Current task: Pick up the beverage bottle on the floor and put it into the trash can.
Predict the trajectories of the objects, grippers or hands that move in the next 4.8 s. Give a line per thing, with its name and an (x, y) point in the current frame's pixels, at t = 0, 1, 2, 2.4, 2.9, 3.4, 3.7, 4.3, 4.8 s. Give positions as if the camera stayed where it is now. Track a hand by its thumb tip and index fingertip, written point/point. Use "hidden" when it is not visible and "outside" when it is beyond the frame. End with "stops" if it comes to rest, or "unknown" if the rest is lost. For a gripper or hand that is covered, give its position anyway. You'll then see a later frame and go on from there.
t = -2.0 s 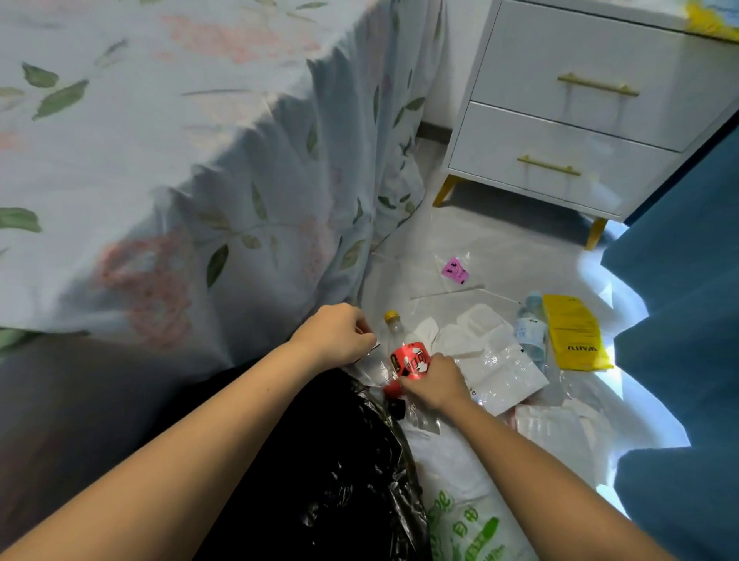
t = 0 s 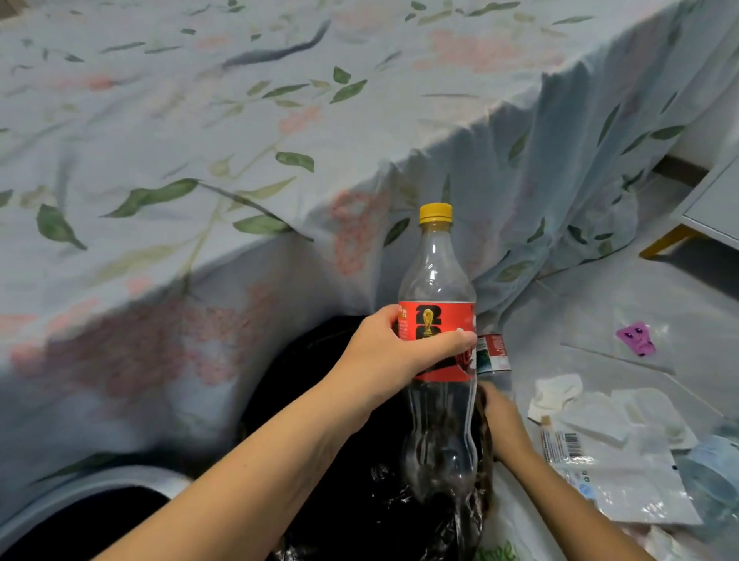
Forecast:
cola bottle with yellow cap and red label: (439, 353) (40, 527) outside outside outside stops
smoky clear plastic bottle: (476, 445) (301, 410) (156, 537) (164, 560) (217, 529) outside outside stops
left hand: (473, 340)/(446, 325) outside/(8, 508) outside outside outside outside (51, 457)/(74, 447) (576, 484)/(559, 456) outside
right hand: (464, 397)/(467, 391) (164, 523)/(217, 518) outside/(85, 547) outside outside/(207, 552) outside/(207, 556) (60, 496)/(105, 492) outside outside

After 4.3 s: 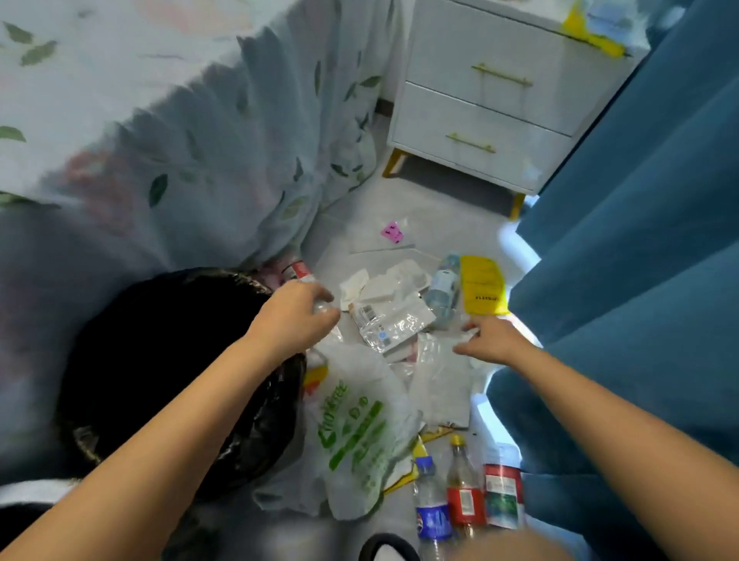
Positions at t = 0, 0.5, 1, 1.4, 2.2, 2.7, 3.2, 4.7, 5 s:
small bottle with blue cap and blue label: (432, 517) (432, 517) (433, 522) (426, 473) outside outside outside outside outside
cola bottle with yellow cap and red label: (465, 500) (465, 500) (468, 514) (467, 488) (248, 372) outside outside outside outside
left hand: (338, 309)/(331, 303) (435, 426)/(418, 415) (456, 502)/(434, 492) (453, 475)/(430, 439) (50, 503)/outside outside outside outside outside
right hand: (449, 348)/(461, 331) (448, 473)/(477, 455) (438, 480)/(452, 477) (442, 451)/(450, 451) (195, 304)/(227, 272) outside outside outside/(28, 554) (90, 543)/(96, 533)

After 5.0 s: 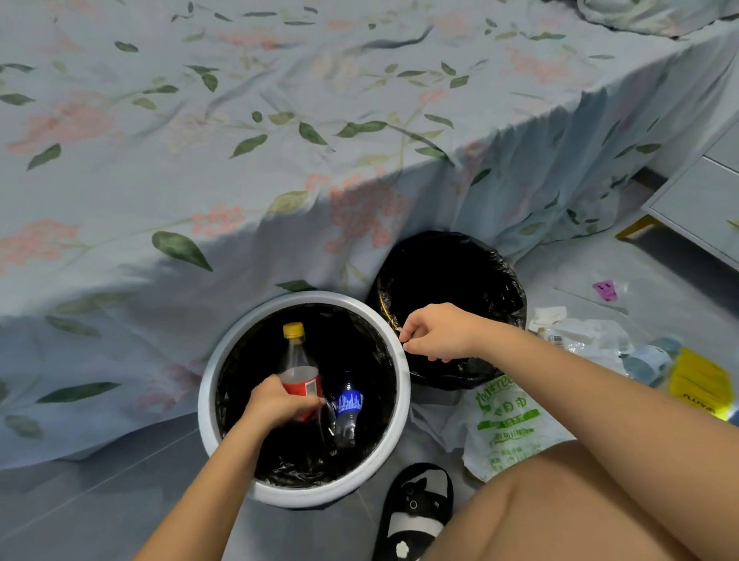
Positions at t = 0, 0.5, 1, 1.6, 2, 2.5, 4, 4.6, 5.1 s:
cola bottle with yellow cap and red label: (304, 391) (312, 395) (337, 379) stops
water bottle with red cap and red-white label: (508, 292) (508, 292) (508, 292) (508, 292) (511, 281) (519, 292) (270, 322) (284, 383) (282, 401)
pale blue water bottle: (651, 361) (651, 361) (651, 361) (651, 361) (649, 359) (645, 363) (371, 265) (357, 305) (348, 320)
left hand: (325, 402)/(304, 392) (338, 411)/(312, 407) (464, 285)/(451, 280) (583, 333)/(565, 325) (549, 304)/(505, 287) (540, 299)/(519, 299) (299, 338)/(280, 317) (309, 393)/(291, 387) (299, 415)/(282, 406)
right hand: (406, 342)/(401, 342) (426, 350)/(427, 353) (571, 352)/(567, 339) (629, 375)/(644, 369) (636, 347)/(659, 370) (635, 344)/(658, 364) (341, 271)/(365, 241) (330, 312)/(362, 281) (321, 328)/(352, 294)

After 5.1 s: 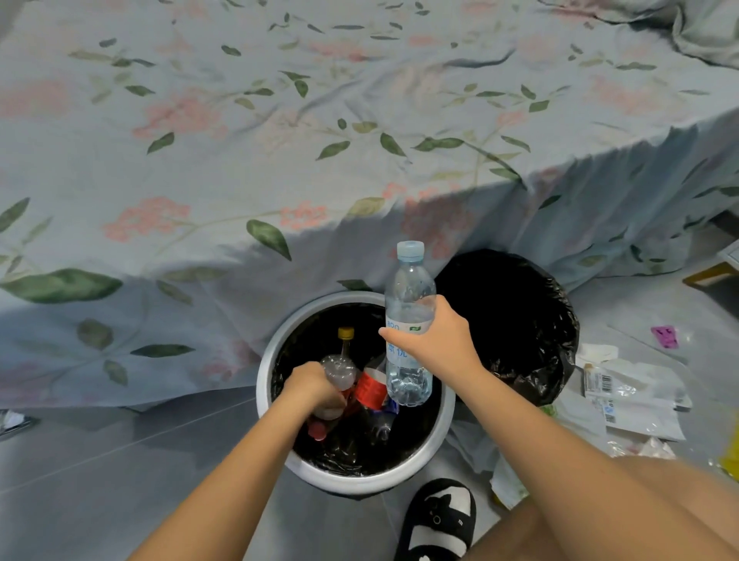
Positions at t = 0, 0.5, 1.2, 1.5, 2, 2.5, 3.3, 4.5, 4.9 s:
water bottle with red cap and red-white label: (330, 391) (327, 424) stops
pale blue water bottle: (410, 325) (383, 360) (368, 395) (370, 401) (406, 383) stops
water bottle with red cap and red-white label: hidden hidden hidden hidden hidden outside (677, 525) (345, 364) (327, 371)
left hand: (343, 406)/(328, 395) (397, 305)/(376, 293) (358, 341)/(344, 346) (365, 328)/(343, 312) (602, 327)/(594, 324) (664, 460)/(654, 452) (663, 481)/(641, 449) (374, 367)/(336, 364) (353, 381)/(317, 374)
right hand: (382, 328)/(412, 301) (350, 368)/(378, 339) (409, 358)/(411, 345) (422, 345)/(423, 337) (685, 369)/(688, 369) outside (658, 481)/(681, 489) (551, 333)/(552, 350) (565, 356)/(572, 348)

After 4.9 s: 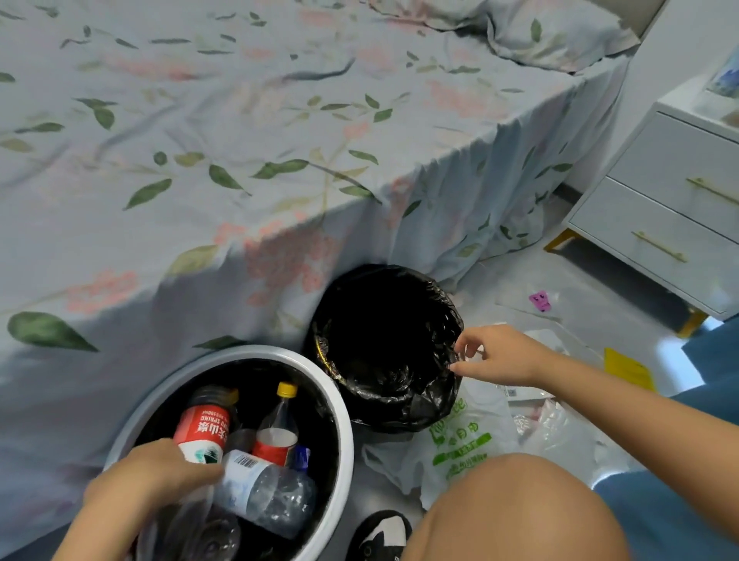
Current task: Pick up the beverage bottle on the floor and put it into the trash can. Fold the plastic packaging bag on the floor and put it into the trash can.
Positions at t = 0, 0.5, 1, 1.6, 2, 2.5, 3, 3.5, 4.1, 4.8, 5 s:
water bottle with red cap and red-white label: (191, 468) hidden hidden hidden hidden hidden hidden hidden (207, 432) stops
white plastic bag with green print: (462, 437) (462, 437) (478, 440) (532, 400) (591, 366) (578, 366) (559, 334) (569, 298) (496, 301) (389, 363) (382, 380)
left hand: (229, 468)/(184, 471) (373, 383)/(336, 357) (498, 430)/(496, 410) (545, 417)/(502, 354) (549, 406)/(551, 390) (568, 335)/(572, 323) (560, 340)/(556, 317) (582, 301)/(561, 293) (493, 290)/(471, 282) (390, 357)/(360, 341) (379, 378)/(358, 361)
right hand: (448, 366)/(455, 353) (547, 376)/(545, 359) (487, 433)/(493, 402) (542, 388)/(528, 377) (601, 322)/(588, 310) (568, 378)/(581, 393) (549, 349)/(537, 339) (554, 304)/(565, 293) (477, 290)/(475, 283) (470, 312)/(458, 298) (478, 315)/(468, 308)

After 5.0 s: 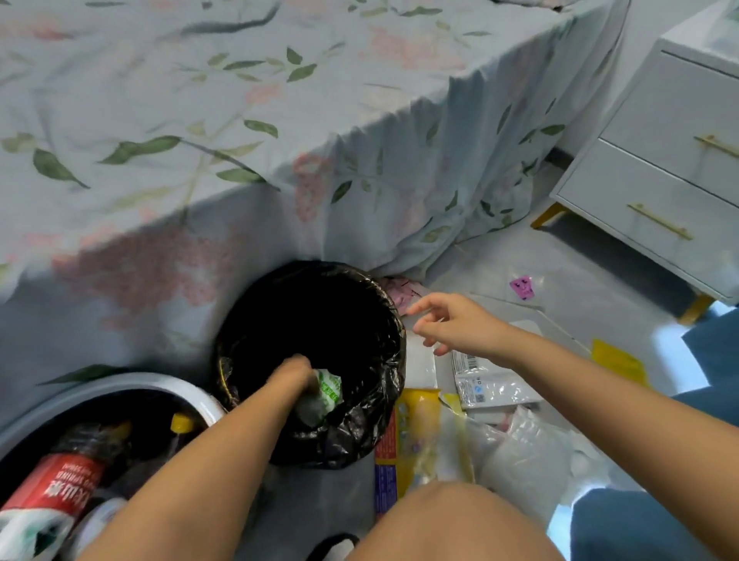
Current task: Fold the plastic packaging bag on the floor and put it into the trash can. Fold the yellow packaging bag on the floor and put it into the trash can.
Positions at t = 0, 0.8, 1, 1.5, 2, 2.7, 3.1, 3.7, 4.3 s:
white plastic bag with green print: (320, 394) (352, 364) stops
translucent zip bag: (450, 440) (450, 440) (450, 440) (471, 453) (520, 340) (392, 375) (322, 384) (318, 381) (328, 391)
left hand: (319, 392)/(300, 370) (379, 337)/(377, 326) (362, 358)/(362, 341) (369, 373)/(371, 356) (458, 416)/(398, 313) (374, 321)/(373, 314) (316, 375)/(299, 372) (313, 379)/(291, 350) (352, 317)/(345, 288)
right hand: (416, 325)/(405, 316) (433, 463)/(462, 444) (431, 487)/(478, 450) (466, 459)/(458, 460) (572, 342)/(541, 333) (432, 373)/(423, 402) (442, 405)/(437, 410) (427, 465)/(467, 447) (437, 451)/(444, 441)

